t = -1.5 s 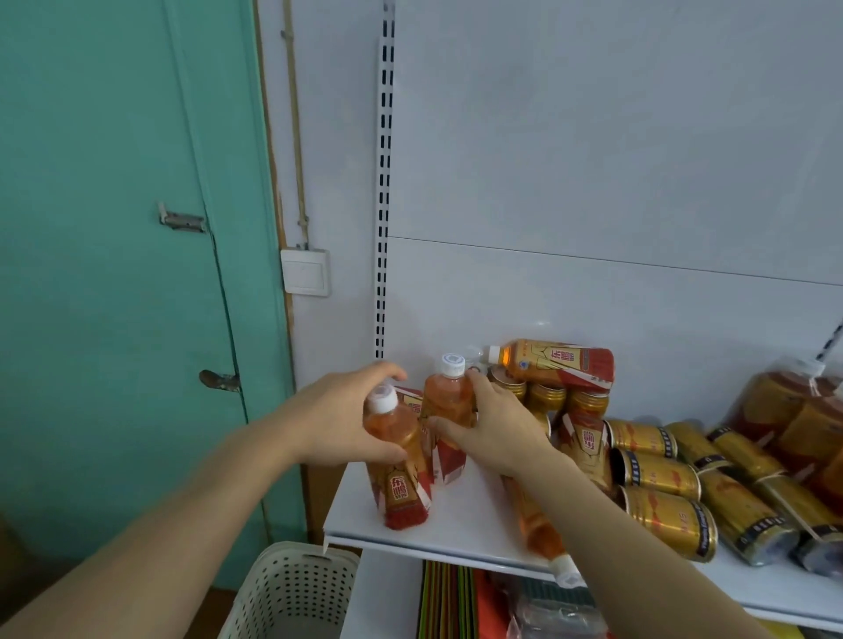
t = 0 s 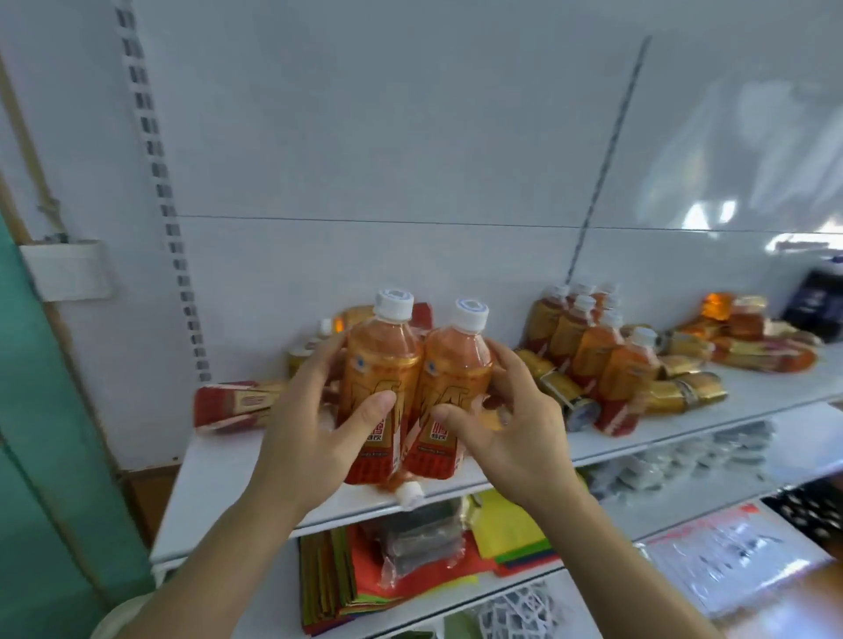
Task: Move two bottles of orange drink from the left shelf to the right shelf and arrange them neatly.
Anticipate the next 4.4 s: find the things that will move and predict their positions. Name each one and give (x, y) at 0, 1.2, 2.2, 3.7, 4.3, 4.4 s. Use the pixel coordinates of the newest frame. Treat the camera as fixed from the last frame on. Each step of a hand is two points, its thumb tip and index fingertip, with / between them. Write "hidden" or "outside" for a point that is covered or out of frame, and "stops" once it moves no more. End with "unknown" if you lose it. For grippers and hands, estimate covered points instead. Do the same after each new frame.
orange drink bottle with white cap: (378, 389) outside (793, 339) outside hidden hidden
orange drink bottle with white cap: (449, 391) outside (808, 339) outside hidden hidden
left hand: (396, 392)/(371, 338) outside (760, 354)/(729, 325) (700, 461)/(640, 429) (492, 468)/(416, 444) (459, 452)/(383, 428)
right hand: (437, 416)/(477, 342) outside (776, 354)/(763, 328) (724, 451)/(695, 399) (503, 447)/(480, 400) (476, 433)/(454, 386)

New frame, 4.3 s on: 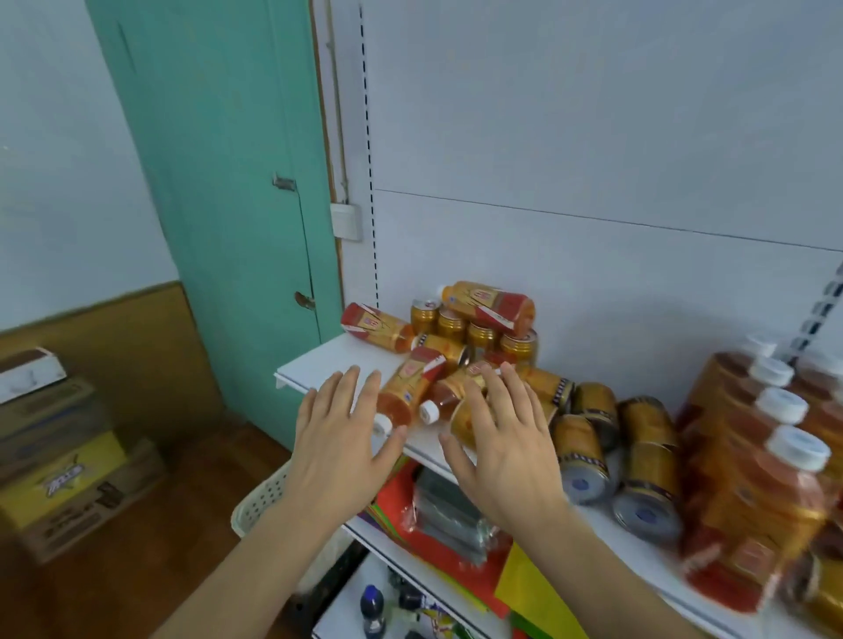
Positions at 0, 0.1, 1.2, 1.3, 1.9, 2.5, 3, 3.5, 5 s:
orange drink bottle with white cap: (378, 327) (378, 327) (388, 335) (386, 337) (372, 322) (361, 335) (349, 330) (352, 332) outside
orange drink bottle with white cap: (408, 386) (408, 386) (408, 386) (408, 386) (408, 386) (408, 386) (398, 388) (396, 353) outside
left hand: (403, 424)/(375, 373) (395, 397)/(368, 352) (388, 355)/(401, 326) (381, 360)/(397, 330) (374, 345)/(380, 311) (367, 349)/(379, 315) (362, 334)/(377, 318) (368, 345)/(372, 313) outside
right hand: (448, 429)/(473, 387) (437, 404)/(463, 364) (406, 341)/(439, 323) (408, 340)/(441, 324) (447, 397)/(433, 352) (368, 407)/(394, 382) (369, 418)/(395, 377) (394, 319)/(424, 319) outside

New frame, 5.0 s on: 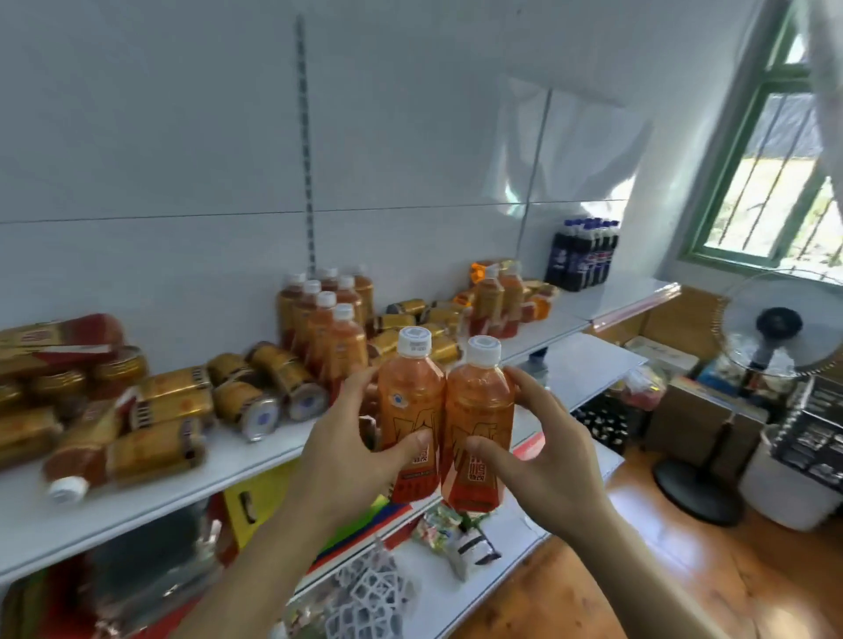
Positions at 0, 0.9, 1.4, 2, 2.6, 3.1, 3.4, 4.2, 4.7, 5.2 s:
orange drink bottle with white cap: (410, 416) (565, 319) (561, 297) (533, 303) (531, 303) (535, 297) stops
orange drink bottle with white cap: (477, 424) (601, 326) (584, 302) (552, 298) (551, 298) (557, 290) stops
orange drink bottle with white cap: (92, 441) (92, 441) (92, 441) (92, 441) (92, 441) (92, 441) (92, 441) (92, 441) (92, 441) (102, 420)
left hand: (431, 440)/(394, 371) (581, 331)/(560, 288) (574, 306)/(546, 274) (543, 313)/(511, 286) (538, 315)/(508, 283) (549, 302)/(516, 272) (531, 315)/(499, 291) (341, 447)/(267, 440) (157, 424)/(67, 415) (115, 427)/(81, 428)
right hand: (469, 445)/(498, 372) (595, 337)/(613, 301) (582, 311)/(588, 282) (554, 304)/(551, 280) (550, 315)/(553, 276) (566, 299)/(566, 269) (548, 318)/(540, 287) (377, 437)/(350, 385) (185, 399)/(176, 347) (120, 376)/(140, 331)

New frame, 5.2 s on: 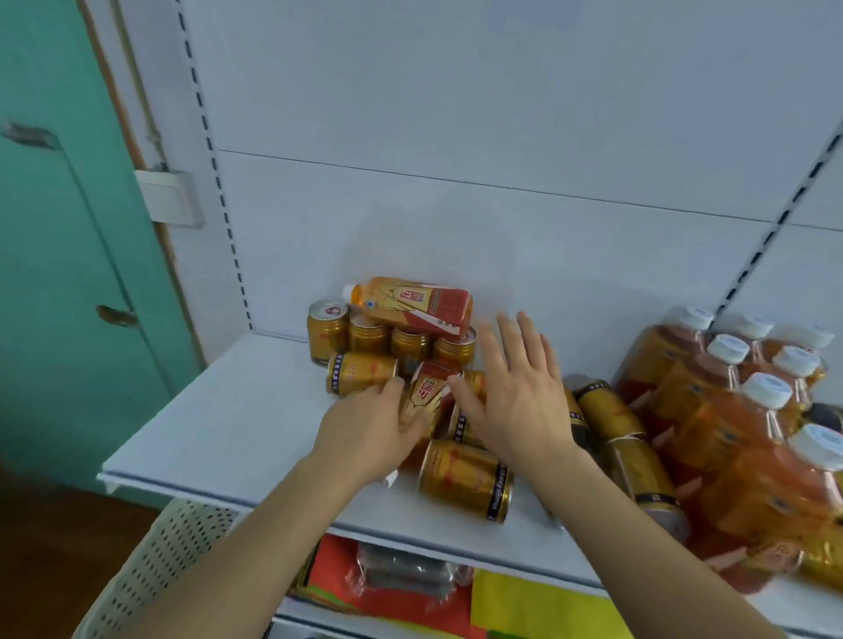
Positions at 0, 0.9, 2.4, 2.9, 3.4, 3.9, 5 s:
orange drink bottle with white cap: (421, 402) (368, 397) (354, 333) (519, 400) outside outside outside
orange drink bottle with white cap: (411, 306) (408, 306) (444, 302) (620, 417) outside outside outside
left hand: (428, 415)/(404, 395) (371, 401)/(369, 348) (347, 321)/(329, 294) (531, 389)/(520, 331) outside unknown
right hand: (454, 373)/(486, 324) (421, 331)/(449, 290) (399, 334)/(461, 291) (612, 455)/(666, 387) unknown

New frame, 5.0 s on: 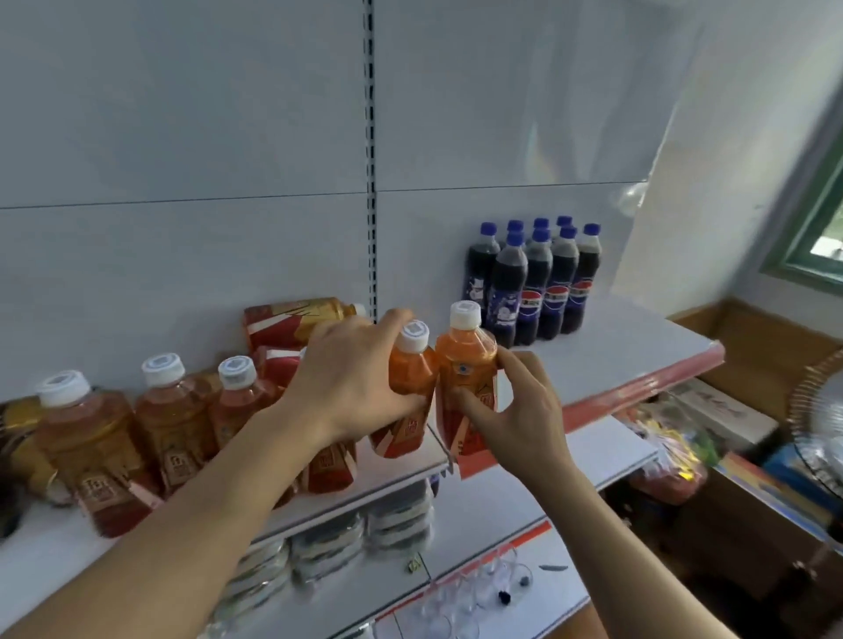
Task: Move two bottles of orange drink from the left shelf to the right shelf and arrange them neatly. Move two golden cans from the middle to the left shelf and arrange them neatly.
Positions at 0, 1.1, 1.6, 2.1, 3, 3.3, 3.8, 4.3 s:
orange drink bottle with white cap: (404, 390) (395, 401) stops
orange drink bottle with white cap: (465, 379) (432, 376) (442, 365) (442, 365) hidden hidden hidden hidden
left hand: (437, 398)/(413, 319) (417, 383)/(384, 301) (302, 432)/(244, 367) outside outside outside outside outside
right hand: (456, 390)/(477, 352) (437, 388)/(453, 342) (361, 429)/(383, 359) outside outside outside outside outside

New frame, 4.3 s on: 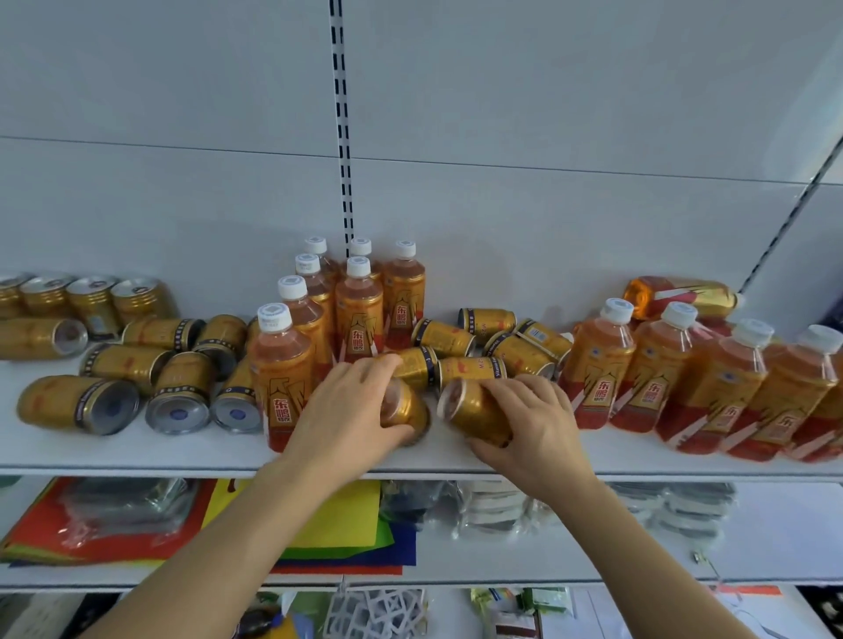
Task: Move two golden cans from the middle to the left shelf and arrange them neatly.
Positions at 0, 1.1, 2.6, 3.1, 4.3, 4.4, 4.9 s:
golden drink can: (400, 410) (256, 465) outside outside hidden hidden hidden
golden drink can: (477, 411) (339, 456) outside outside hidden hidden hidden
left hand: (416, 427)/(399, 351) (269, 471)/(253, 414) outside outside (168, 523)/(206, 430) (227, 527)/(260, 434) (417, 420)/(414, 354)
right hand: (471, 443)/(485, 389) (320, 486)/(367, 416) outside outside (217, 540)/(313, 481) (270, 541)/(361, 485) (435, 438)/(492, 393)

